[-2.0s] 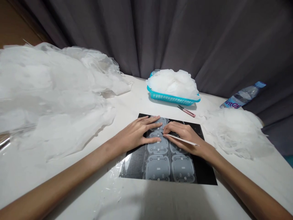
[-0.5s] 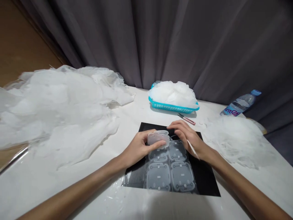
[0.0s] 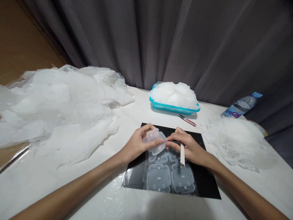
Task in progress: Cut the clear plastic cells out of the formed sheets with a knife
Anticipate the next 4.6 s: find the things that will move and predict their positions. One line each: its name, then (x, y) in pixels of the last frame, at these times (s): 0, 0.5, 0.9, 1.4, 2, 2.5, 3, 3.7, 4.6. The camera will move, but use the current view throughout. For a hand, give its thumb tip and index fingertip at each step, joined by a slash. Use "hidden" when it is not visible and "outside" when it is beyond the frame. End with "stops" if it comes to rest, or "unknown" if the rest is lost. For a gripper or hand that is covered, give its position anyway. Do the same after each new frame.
white craft knife: (182, 153) (174, 159) (178, 131) (188, 127) (185, 102) (203, 152) (200, 151) (201, 160) (211, 136)
clear formed plastic sheet: (170, 164) (170, 164) (170, 164) (169, 163) (167, 157) (164, 159) (165, 161) (166, 161) (167, 159)
clear plastic cell: (155, 141) (154, 146) (153, 135) (172, 120) (176, 93) hidden hidden hidden hidden
clear plastic cell: (176, 155) (176, 155) (176, 155) (176, 155) (176, 155) (176, 155) (176, 155) (176, 155) (190, 133)
left hand: (165, 141)/(158, 136) (161, 135)/(157, 138) (156, 124)/(152, 127) (164, 149)/(163, 135) (162, 151)/(164, 140) (176, 159)/(179, 140) (177, 159)/(179, 137) (177, 158)/(180, 138) (179, 147)/(177, 117)
right hand: (167, 145)/(165, 145) (165, 144)/(164, 146) (175, 122)/(173, 121) (178, 116)/(177, 117) (179, 93)/(173, 95) (217, 150)/(230, 152) (182, 150)/(181, 151) (186, 154)/(181, 153) (192, 130)/(186, 130)

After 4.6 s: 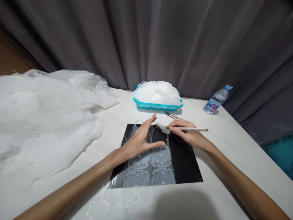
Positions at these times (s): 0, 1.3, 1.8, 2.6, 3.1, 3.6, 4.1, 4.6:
white craft knife: (189, 129) (170, 153) (169, 152) (176, 141) (176, 158) (175, 154) (174, 161) (175, 164)
clear plastic cell: (163, 128) (158, 136) (156, 136) (150, 127) (161, 132) (161, 131) (159, 135) (159, 137)
left hand: (163, 144)/(159, 115) (157, 139)/(162, 138) (161, 136)/(160, 133) (150, 122)/(149, 125) (156, 134)/(157, 134) (153, 131)/(153, 131) (157, 137)/(155, 136) (158, 137)/(155, 138)
right hand: (172, 126)/(168, 126) (165, 138)/(161, 136) (165, 136)/(160, 134) (171, 128)/(168, 125) (168, 138)/(165, 134) (168, 136)/(165, 134) (165, 140)/(163, 137) (166, 142)/(162, 138)

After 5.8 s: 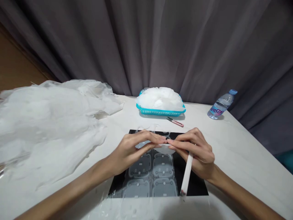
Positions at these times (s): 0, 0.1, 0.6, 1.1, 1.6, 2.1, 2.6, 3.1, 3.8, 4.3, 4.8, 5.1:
white craft knife: (187, 173) (186, 171) (184, 170) (191, 182) (182, 167) (179, 169) (186, 122) (168, 103) (171, 125) (166, 155) (160, 159) (159, 159)
clear plastic cell: (164, 148) (165, 146) (162, 146) (163, 152) (161, 145) (162, 147) (177, 113) (167, 94) hidden hidden hidden hidden
left hand: (155, 146)/(164, 145) (155, 144)/(162, 142) (160, 149)/(161, 146) (161, 155)/(164, 155) (158, 145)/(159, 139) (156, 148)/(159, 149) (149, 156)/(152, 143) (144, 159)/(149, 141) (143, 162)/(148, 143) (140, 165)/(148, 140) stops
right hand: (173, 145)/(169, 141) (170, 146)/(168, 138) (171, 146)/(168, 143) (176, 150)/(168, 148) (168, 147)/(166, 142) (169, 147)/(168, 147) (183, 110)/(185, 112) (168, 91)/(168, 94) (160, 114)/(155, 116) (147, 153)/(148, 152) (145, 161)/(144, 159) (144, 160)/(143, 160)

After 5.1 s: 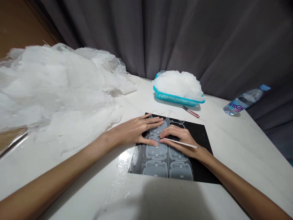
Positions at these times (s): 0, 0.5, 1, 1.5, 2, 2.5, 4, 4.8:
white craft knife: (179, 142) (180, 145) (178, 147) (203, 113) (210, 136) (184, 148) (175, 136) (196, 127)
clear plastic cell: (157, 130) (157, 130) (157, 130) (175, 112) (161, 125) (159, 127) (136, 111) (197, 91)
left hand: (157, 147)/(167, 122) (156, 146)/(166, 122) (156, 146)/(166, 122) (158, 142)/(159, 108) (165, 128)/(164, 126) (167, 124)/(162, 122) (144, 99)/(139, 103) (170, 147)/(172, 128)
right hand: (162, 141)/(161, 141) (164, 142)/(163, 143) (161, 140)/(158, 136) (185, 105)/(181, 109) (195, 115)/(181, 118) (173, 131)/(168, 133) (173, 121)/(171, 125) (204, 86)/(200, 89)

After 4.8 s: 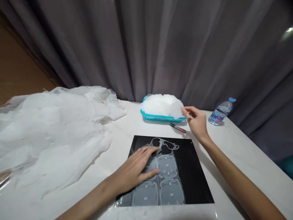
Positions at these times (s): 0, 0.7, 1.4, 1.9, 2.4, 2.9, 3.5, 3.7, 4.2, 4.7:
white craft knife: (180, 146) (195, 135) (198, 177) (195, 179) (198, 189) (196, 187) (203, 164) (209, 172) (204, 198) (204, 199)
clear formed plastic sheet: (158, 174) (159, 172) (163, 176) (163, 176) (164, 175) (163, 176) (164, 174) (167, 179) stops
clear plastic cell: (168, 166) (168, 166) (168, 166) (168, 166) (168, 166) (168, 166) (173, 155) (172, 161) (174, 163) (173, 169)
left hand: (159, 171)/(161, 150) (159, 166)/(165, 154) (172, 186)/(174, 155) (172, 186)/(174, 155) (172, 185)/(173, 155) (172, 187)/(172, 156) (172, 182)/(170, 146) (169, 162)/(171, 158) (170, 164)/(171, 163) (174, 167)/(173, 168)
right hand: (182, 109)/(180, 110) (190, 124)/(176, 129) (179, 176)/(177, 176) (179, 179)/(175, 179) (178, 177)/(173, 175) (177, 178)/(173, 172) (183, 154)/(178, 153) (186, 165)/(179, 156) (187, 171)/(177, 161) (185, 168)/(181, 172)

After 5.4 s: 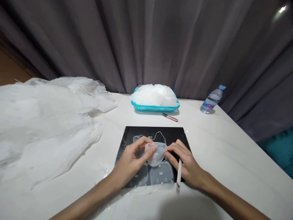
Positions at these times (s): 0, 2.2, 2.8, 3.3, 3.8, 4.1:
white craft knife: (179, 171) (170, 165) (175, 171) (174, 173) (168, 180) (175, 163)
clear formed plastic sheet: (149, 167) (149, 167) (149, 167) (149, 167) (148, 164) (148, 161)
clear plastic cell: (156, 153) (152, 149) (154, 146) (154, 152) (145, 142) (147, 138)
right hand: (167, 155)/(164, 156) (162, 151)/(161, 146) (169, 152)/(165, 151) (168, 154)/(163, 152) (169, 159)/(167, 167) (172, 152)/(172, 158)

